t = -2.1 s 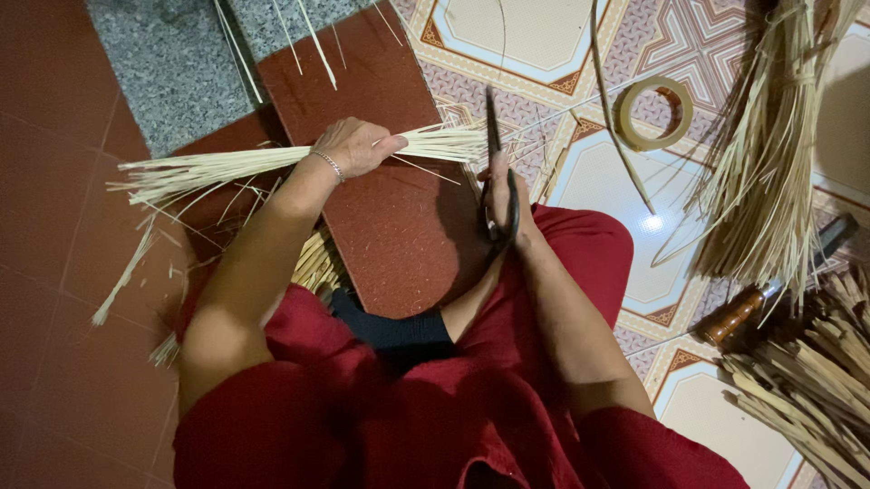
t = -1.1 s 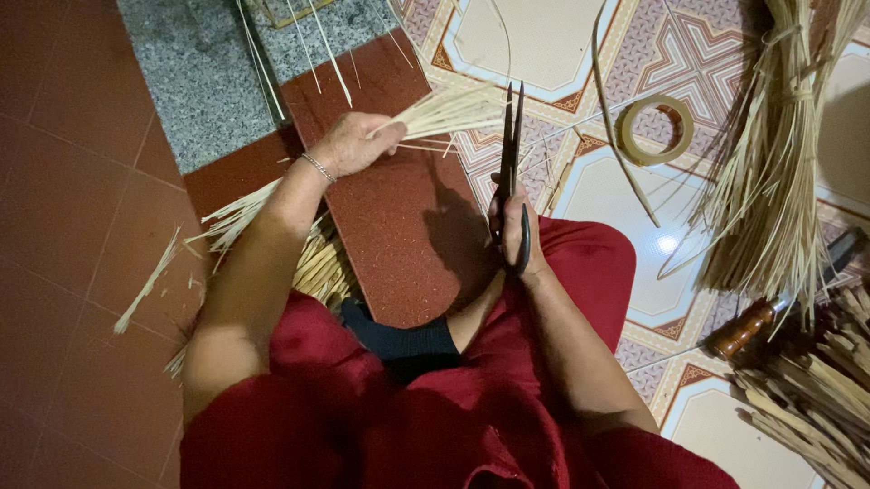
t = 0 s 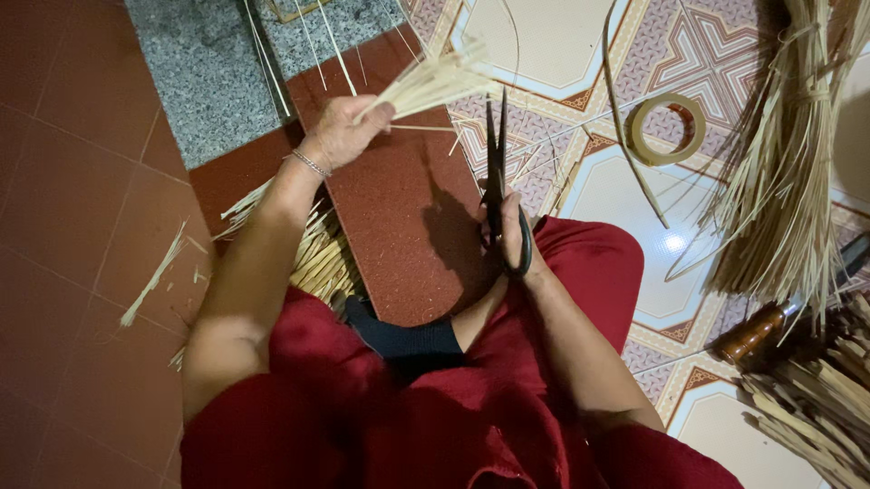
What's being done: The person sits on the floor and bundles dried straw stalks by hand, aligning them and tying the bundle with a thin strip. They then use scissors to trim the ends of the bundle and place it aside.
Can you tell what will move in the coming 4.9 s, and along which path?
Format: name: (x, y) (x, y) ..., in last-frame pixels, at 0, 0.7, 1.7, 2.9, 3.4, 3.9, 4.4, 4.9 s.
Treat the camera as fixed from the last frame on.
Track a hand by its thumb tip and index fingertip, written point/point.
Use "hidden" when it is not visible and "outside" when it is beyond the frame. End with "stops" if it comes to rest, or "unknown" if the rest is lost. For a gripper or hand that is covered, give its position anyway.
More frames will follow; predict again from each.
small bundle of pale straw: (340, 134) (346, 144) (313, 89) hidden hidden (165, 139) (275, 128) (331, 105)
black scissors: (499, 190) (499, 188) (486, 194) (307, 339) stops
single thin straw stalk: hidden hidden hidden hidden (445, 226) (453, 209) (376, 117) hidden
left hand: (388, 110)/(383, 132) (400, 121)/(389, 138) (373, 85)/(354, 54) unknown
right hand: (516, 191)/(482, 187) (505, 189)/(485, 198) (474, 188)/(497, 181) (427, 200)/(461, 164) (453, 177)/(441, 183) (471, 148)/(469, 153) (374, 170)/(377, 146) (381, 184)/(376, 170)

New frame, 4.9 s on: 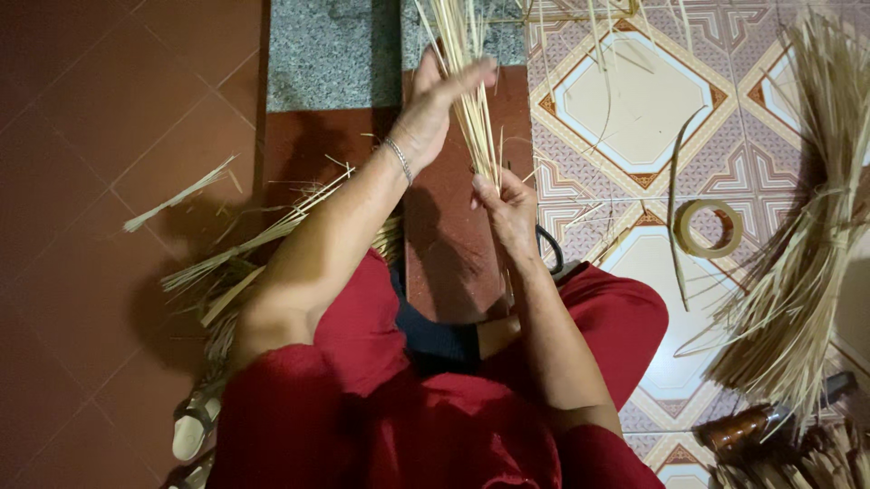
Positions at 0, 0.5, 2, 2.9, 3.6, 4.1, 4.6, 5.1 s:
small bundle of pale straw: (470, 102) (494, 113) (461, 106) (501, 147) (480, 93) (480, 105) (493, 109) (492, 114)
large tied bundle of pale straw: (816, 224) (816, 224) (816, 224) (816, 224) (816, 224) (816, 224) (829, 257) (854, 246)
left hand: (481, 72)/(460, 48) (513, 117)/(529, 148) (480, 130)/(481, 135) (493, 182)/(501, 184) (496, 141)/(506, 151) (475, 148)/(473, 162) (471, 165)/(469, 175) (472, 168)/(468, 179)
right hand: (477, 180)/(474, 168) (491, 177)/(484, 170) (560, 189)/(543, 185) (505, 168)/(488, 170) (462, 198)/(458, 197) (667, 232)/(691, 225) (727, 304)/(731, 295) (666, 278)/(775, 285)

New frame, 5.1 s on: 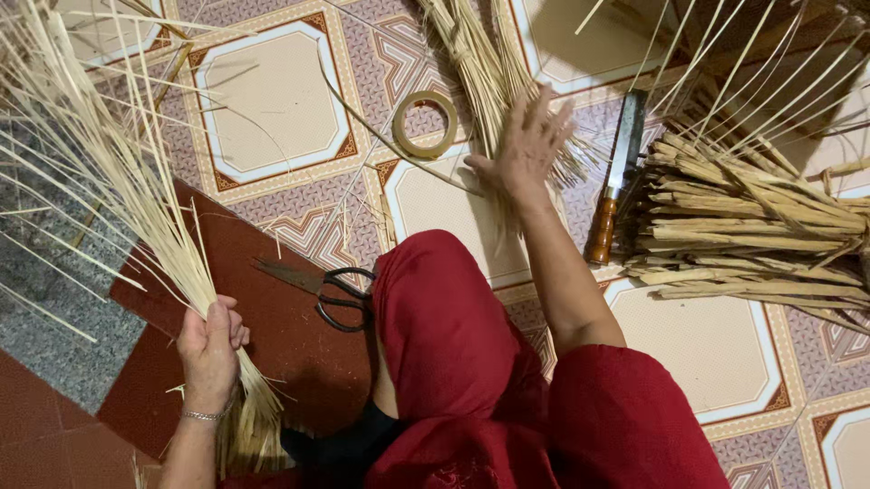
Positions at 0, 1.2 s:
small bundle of pale straw: (170, 251) (224, 261)
large tied bundle of pale straw: (489, 82) (531, 42)
left hand: (218, 305)/(231, 307) (232, 340)/(238, 327)
right hand: (467, 163)/(528, 89) (494, 40)/outside

